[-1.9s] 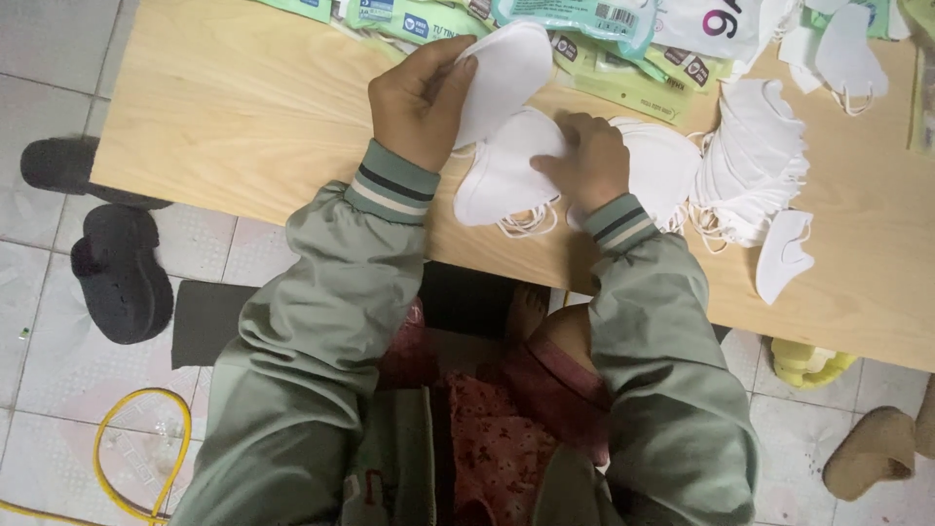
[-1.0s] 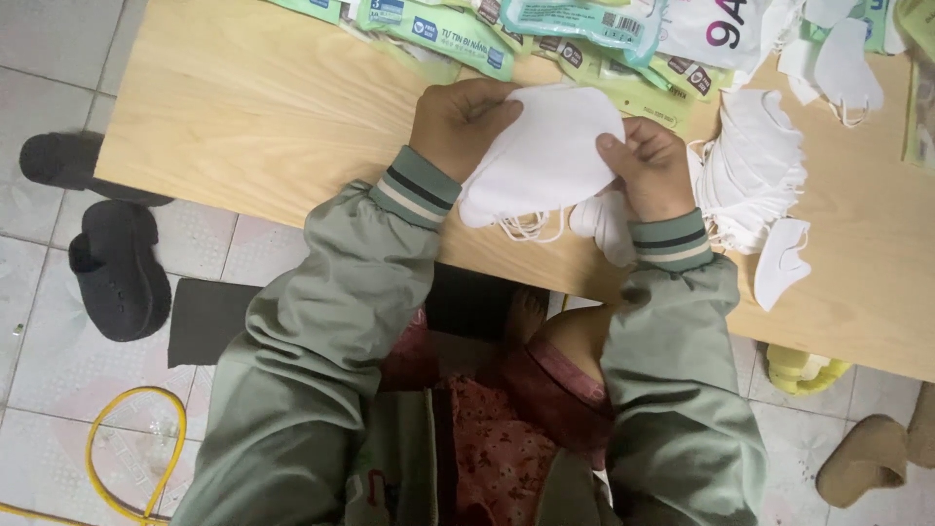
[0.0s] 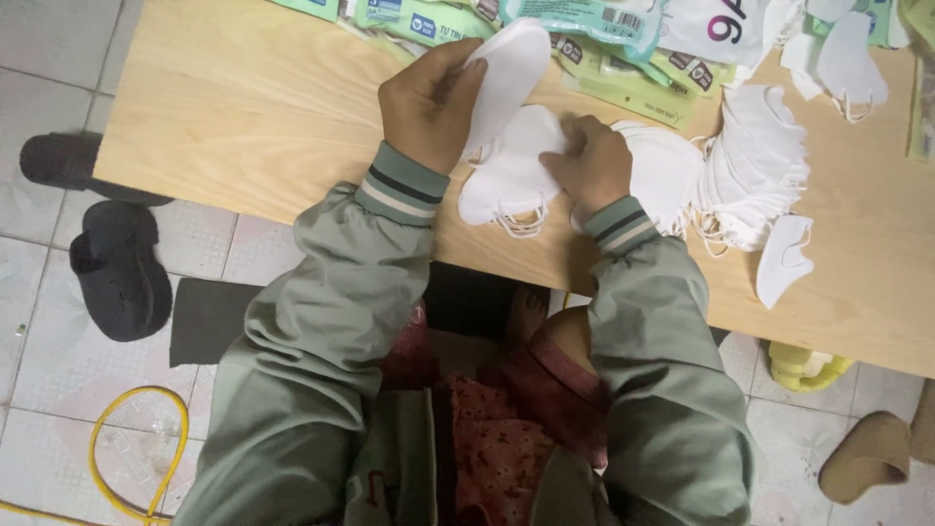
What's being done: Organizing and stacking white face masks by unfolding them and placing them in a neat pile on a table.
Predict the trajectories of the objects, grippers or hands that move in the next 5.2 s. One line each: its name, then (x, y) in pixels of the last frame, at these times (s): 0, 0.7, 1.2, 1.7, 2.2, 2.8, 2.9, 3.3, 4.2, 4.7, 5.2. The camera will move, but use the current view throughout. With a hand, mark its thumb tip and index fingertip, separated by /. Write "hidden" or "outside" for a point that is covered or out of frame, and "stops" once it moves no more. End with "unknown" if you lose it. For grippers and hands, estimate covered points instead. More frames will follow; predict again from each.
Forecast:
stack of white face masks: (505, 80) (510, 122) (530, 141) (530, 160) (511, 80) (503, 79) (503, 78) (506, 97) (519, 133) (521, 126) (528, 146)
white face mask: (514, 168) (564, 151) (539, 156) (533, 167) hidden hidden hidden hidden hidden hidden hidden
white face mask: hidden hidden hidden hidden (513, 185) (538, 165) (553, 153) (594, 144) (541, 145) (599, 166) (543, 152)
left hand: (476, 66)/(483, 45) (510, 96)/(512, 86) (522, 107)/(526, 97) (530, 117)/(533, 112) (459, 50)/(466, 32) (450, 43)/(455, 20) (450, 44)/(455, 24) (476, 72)/(487, 61) (506, 95)/(514, 94) (501, 90)/(509, 80) (519, 100)/(523, 93)
right hand: (547, 155)/(566, 132) (625, 128)/(639, 132) (598, 129)/(608, 131) (550, 158)/(572, 133) (548, 138)/(558, 126) (577, 139)/(587, 141) (601, 131)/(611, 130) (657, 126)/(666, 123) (586, 142)/(601, 116) (635, 140)/(643, 124) (589, 126)/(599, 127)

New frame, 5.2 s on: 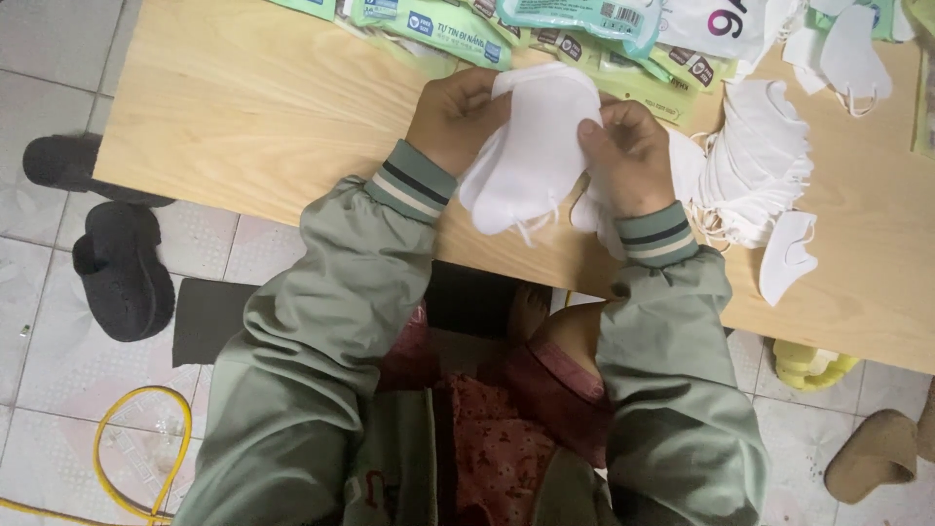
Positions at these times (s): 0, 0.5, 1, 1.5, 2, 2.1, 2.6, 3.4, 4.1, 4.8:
stack of white face masks: (526, 143) (536, 123) (532, 137) (523, 134) (531, 129) (527, 116) (499, 94) (527, 130) (535, 142) (528, 143)
white face mask: hidden (627, 182) (627, 185) (625, 178) (540, 129) (533, 116) hidden hidden hidden hidden
white face mask: hidden hidden hidden hidden hidden hidden (541, 159) (568, 146) hidden hidden
left hand: (516, 97)/(520, 90) (504, 106)/(491, 29) (498, 113)/(523, 100) (517, 105)/(522, 104) (512, 102)/(513, 90) (496, 89)/(500, 75) (451, 67)/(450, 61) (533, 105)/(525, 105) (508, 105)/(517, 93) (508, 114)/(528, 106)
right hand: (586, 123)/(597, 123) (656, 122)/(663, 117) (627, 168)/(657, 138) (661, 126)/(685, 126) (587, 107)/(594, 117) (593, 102)/(597, 109) (552, 155)/(578, 130) (598, 148)/(607, 123) (626, 165)/(667, 118) (687, 129)/(697, 127)

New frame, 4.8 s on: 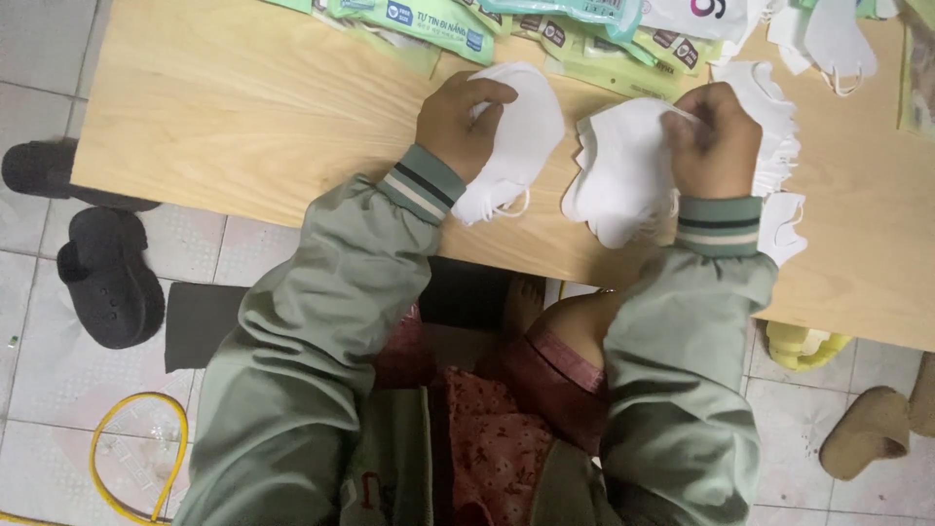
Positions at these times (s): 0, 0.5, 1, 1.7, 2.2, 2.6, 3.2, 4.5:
stack of white face masks: (514, 134) (524, 152) (538, 157) (524, 139) (535, 149) (539, 126) (532, 130) (526, 134)
white face mask: (628, 168) (553, 159) (541, 157) hidden hidden hidden hidden hidden
white face mask: hidden hidden (623, 177) (628, 160) (564, 150) (542, 126) hidden hidden
left hand: (493, 105)/(512, 97) (536, 112)/(525, 126) (519, 107)/(508, 126) (507, 95)/(507, 95) (532, 112)/(530, 104) (517, 83)/(522, 82) (505, 79)/(506, 83) (508, 85)/(509, 92)
right hand: (673, 115)/(683, 113) (598, 112)/(609, 111) (616, 155)/(649, 112) (679, 118)/(689, 116) (617, 110)/(628, 112) (640, 125)/(640, 111) (627, 154)/(640, 113) (647, 148)/(658, 134)

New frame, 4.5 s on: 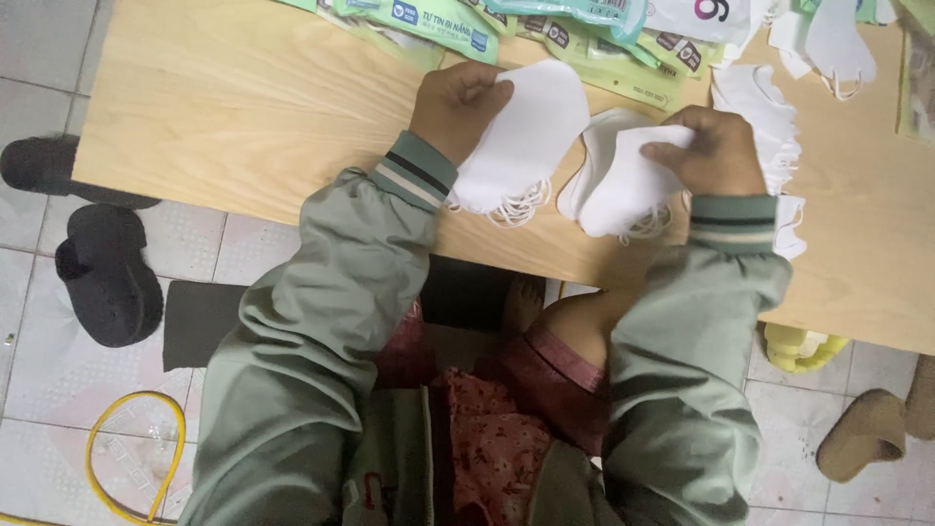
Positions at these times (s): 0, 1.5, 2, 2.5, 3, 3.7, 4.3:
stack of white face masks: (526, 134) (527, 126) (521, 133) (521, 144) (541, 113) (530, 125) (523, 165)
white face mask: (636, 178) (613, 172) (600, 177) (539, 144) (544, 113) hidden hidden
white face mask: hidden hidden hidden hidden (610, 190) (626, 169) (526, 172)
left hand: (508, 85)/(509, 93) (502, 77)/(506, 78) (512, 85)/(517, 82) (527, 102)/(532, 97) (498, 66)/(502, 65) (507, 73)/(511, 72) (517, 103)/(520, 88)
right hand: (646, 150)/(657, 135) (621, 147)/(630, 111) (635, 124)/(646, 115) (576, 101)/(587, 92) (617, 146)/(632, 122) (648, 139)/(662, 129) (532, 121)/(559, 100)

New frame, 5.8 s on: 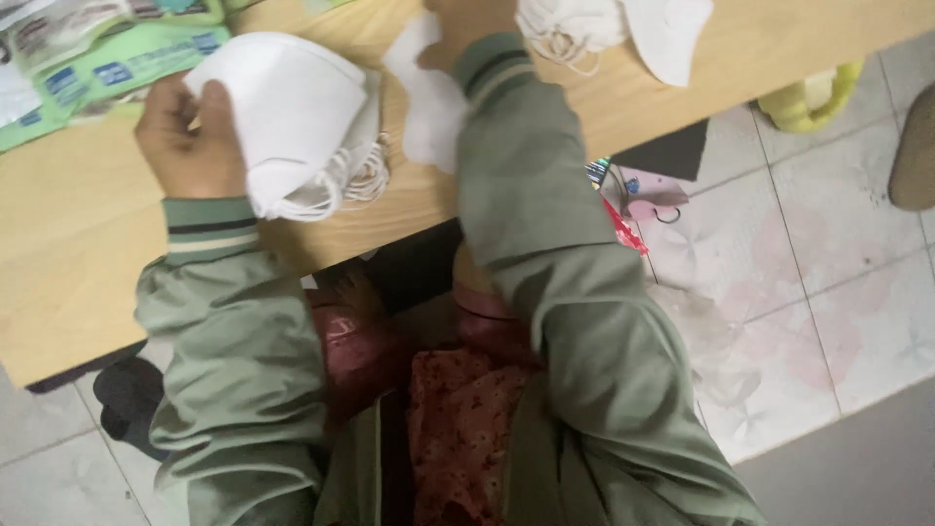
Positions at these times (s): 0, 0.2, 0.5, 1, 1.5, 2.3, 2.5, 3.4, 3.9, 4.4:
stack of white face masks: (292, 120) (298, 120) (301, 120) (295, 130) (291, 123) (300, 120) (305, 115) (334, 155) (334, 126) (326, 137)
white face mask: (431, 95) (431, 95) (442, 92) (325, 137) (295, 122) hidden hidden hidden hidden hidden
white face mask: hidden hidden hidden hidden (399, 115) (424, 71) (372, 68) (342, 151) hidden hidden
left hand: (205, 82)/(204, 119) (213, 83)/(219, 90) (228, 81)/(229, 97) (244, 86)/(253, 103) (240, 88)/(237, 116) (234, 89)/(186, 36) (228, 92)/(239, 69) (254, 86)/(283, 114) (274, 104)/(271, 91) (255, 92)/(263, 84)
right hand: (422, 60)/(433, 7) (437, 50)/(439, 28) (429, 36)/(430, 23) (299, 65)/(299, 51) (319, 34)/(319, 24) (443, 20)/(438, 2) (399, 59)/(398, 42) (312, 87)/(308, 80) (336, 16)/(334, 25) (330, 85)/(339, 77)

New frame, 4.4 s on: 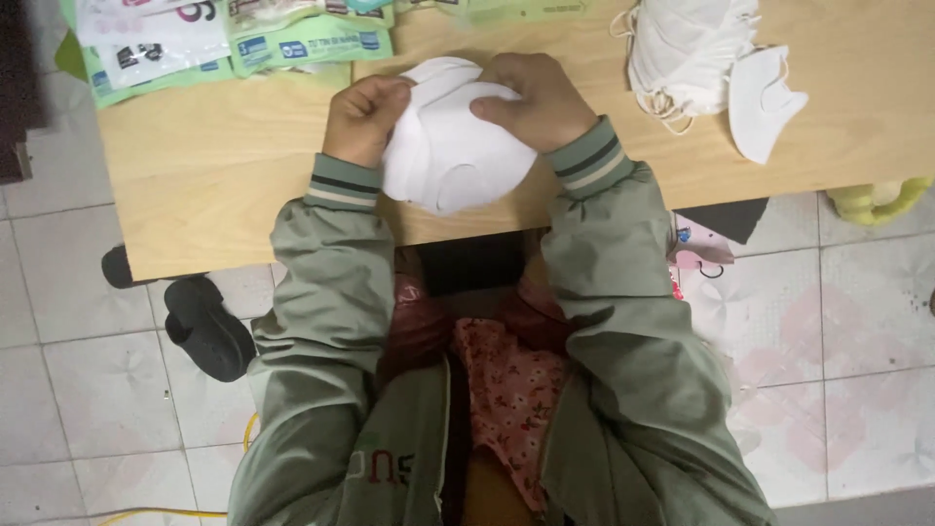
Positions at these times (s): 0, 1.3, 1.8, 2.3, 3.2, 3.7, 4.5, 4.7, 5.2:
stack of white face masks: (453, 139) (337, 86) (435, 114) (425, 112) (421, 116) (446, 138) (425, 112) (414, 105) (451, 134)
white face mask: hidden (480, 101) (513, 113) (513, 112) (519, 121) (461, 138) hidden hidden hidden
white face mask: hidden hidden hidden hidden hidden (565, 78) (513, 112) (511, 123) (467, 135)
left hand: (406, 89)/(413, 83) (290, 67)/(288, 51) (388, 82)/(387, 71) (384, 81)/(383, 72) (385, 85)/(391, 73) (421, 100)/(423, 81) (389, 84)/(389, 67) (383, 82)/(384, 66) (420, 100)/(419, 83)
right hand: (474, 100)/(480, 93) (430, 171)/(429, 141) (519, 77)/(541, 36) (554, 58)/(545, 55) (530, 67)/(546, 60) (455, 102)/(466, 89) (533, 68)/(547, 52) (522, 77)/(522, 67) (470, 95)/(478, 92)

